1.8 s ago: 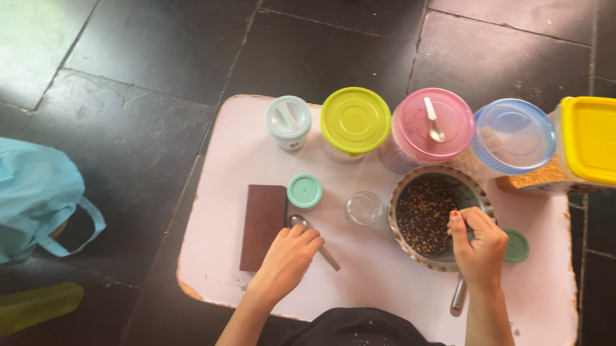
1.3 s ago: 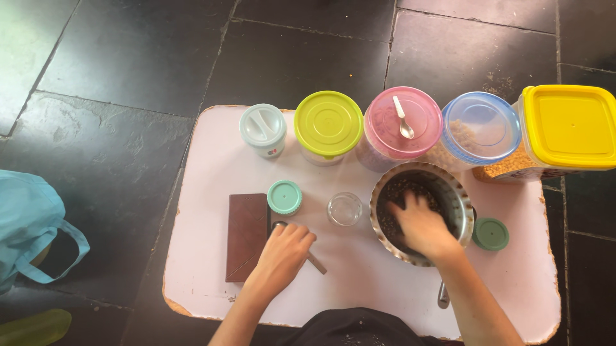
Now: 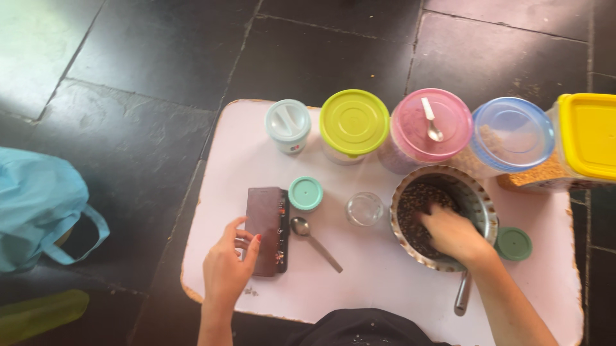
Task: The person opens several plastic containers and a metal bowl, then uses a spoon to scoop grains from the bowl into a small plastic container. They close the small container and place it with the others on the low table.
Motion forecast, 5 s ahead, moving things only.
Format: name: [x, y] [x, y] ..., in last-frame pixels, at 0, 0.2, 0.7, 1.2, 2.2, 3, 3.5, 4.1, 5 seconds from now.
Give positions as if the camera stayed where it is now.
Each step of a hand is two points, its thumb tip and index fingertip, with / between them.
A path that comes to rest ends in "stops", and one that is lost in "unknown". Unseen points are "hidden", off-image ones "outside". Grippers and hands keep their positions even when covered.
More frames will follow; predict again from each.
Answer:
steel tablespoon: [316, 244] [316, 244] [368, 248] [421, 251] [496, 219] [461, 244] [454, 226] [477, 220] [500, 231]
steel bowl of mixed grains: [443, 217] [443, 217] [443, 217] [443, 217] [439, 217] [456, 232] [443, 221] stops
small clear plastic container: [365, 209] [365, 209] [365, 209] [365, 209] [365, 209] [365, 209] [365, 209] [360, 207] [412, 211]
left hand: [258, 239]/[245, 219] [313, 255]/[317, 240] [332, 259]/[336, 259] [417, 309]/[418, 304] [403, 251]/[406, 209] [414, 257]/[420, 239] [411, 257]/[412, 225] [378, 222]/[354, 188] [431, 234]/[407, 181]
right hand: [435, 237]/[418, 218] [423, 239]/[408, 215] [450, 218]/[449, 203] [424, 253]/[425, 244] [495, 225]/[500, 222] [473, 240]/[467, 237] [492, 230]/[480, 226] [519, 228]/[509, 224] [548, 255]/[547, 246]

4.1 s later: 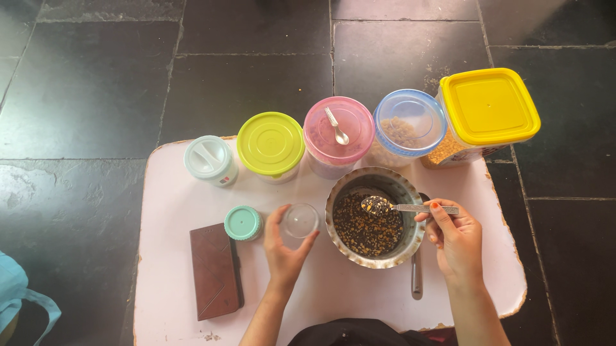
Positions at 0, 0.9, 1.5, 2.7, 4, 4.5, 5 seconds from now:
steel tablespoon: [404, 208] [415, 215] [396, 225] [374, 212] stops
small clear plastic container: [299, 221] [338, 214] [308, 256] [314, 255] stops
round container with lime green lid: [270, 146] [270, 146] [270, 146] [268, 153] [160, 164] [171, 161] [171, 161]
round container with pink lid: [339, 135] [339, 135] [339, 135] [328, 143] [232, 144] stops
clear container with blue lid: [408, 126] [408, 126] [408, 126] [408, 126] [408, 126] [386, 124] [587, 152]
left hand: [317, 232]/[287, 205] [356, 233]/[321, 189] [321, 275]/[292, 233] [256, 188]/[265, 160] [199, 210]/[178, 175] [293, 216]/[289, 187] [335, 243]/[341, 209]
right hand: [437, 206]/[429, 205] [448, 228]/[448, 220] [400, 207]/[406, 204] [341, 173]/[314, 112] [341, 173]/[309, 107] [399, 157]/[363, 99] [578, 203]/[599, 102]

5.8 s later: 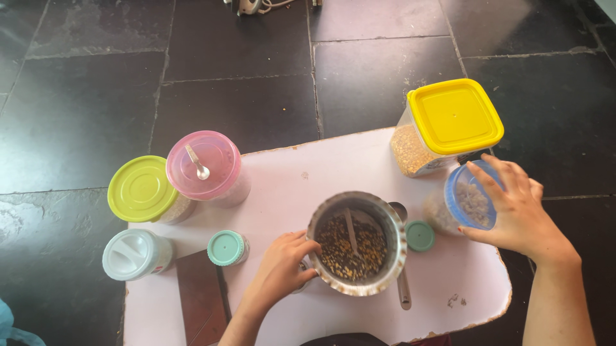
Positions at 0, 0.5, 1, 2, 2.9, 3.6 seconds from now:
steel bowl of mixed grains: [356, 243] [365, 235] stops
round container with pink lid: [207, 169] [207, 169] [207, 169] [207, 169] [220, 208] [203, 221]
square container with yellow lid: [449, 124] [450, 121] [397, 119] [281, 157] [258, 134] [203, 150]
left hand: [315, 271]/[317, 249] [327, 267]/[328, 235] [292, 267]/[283, 235] [232, 228]/[208, 204] [214, 245]/[192, 232] [178, 258]/[163, 251]
right hand: [460, 234]/[470, 167] [482, 128]/[517, 111] [430, 108]/[428, 115] [313, 154]/[314, 158] [288, 129]/[291, 134] [251, 156]/[259, 155]

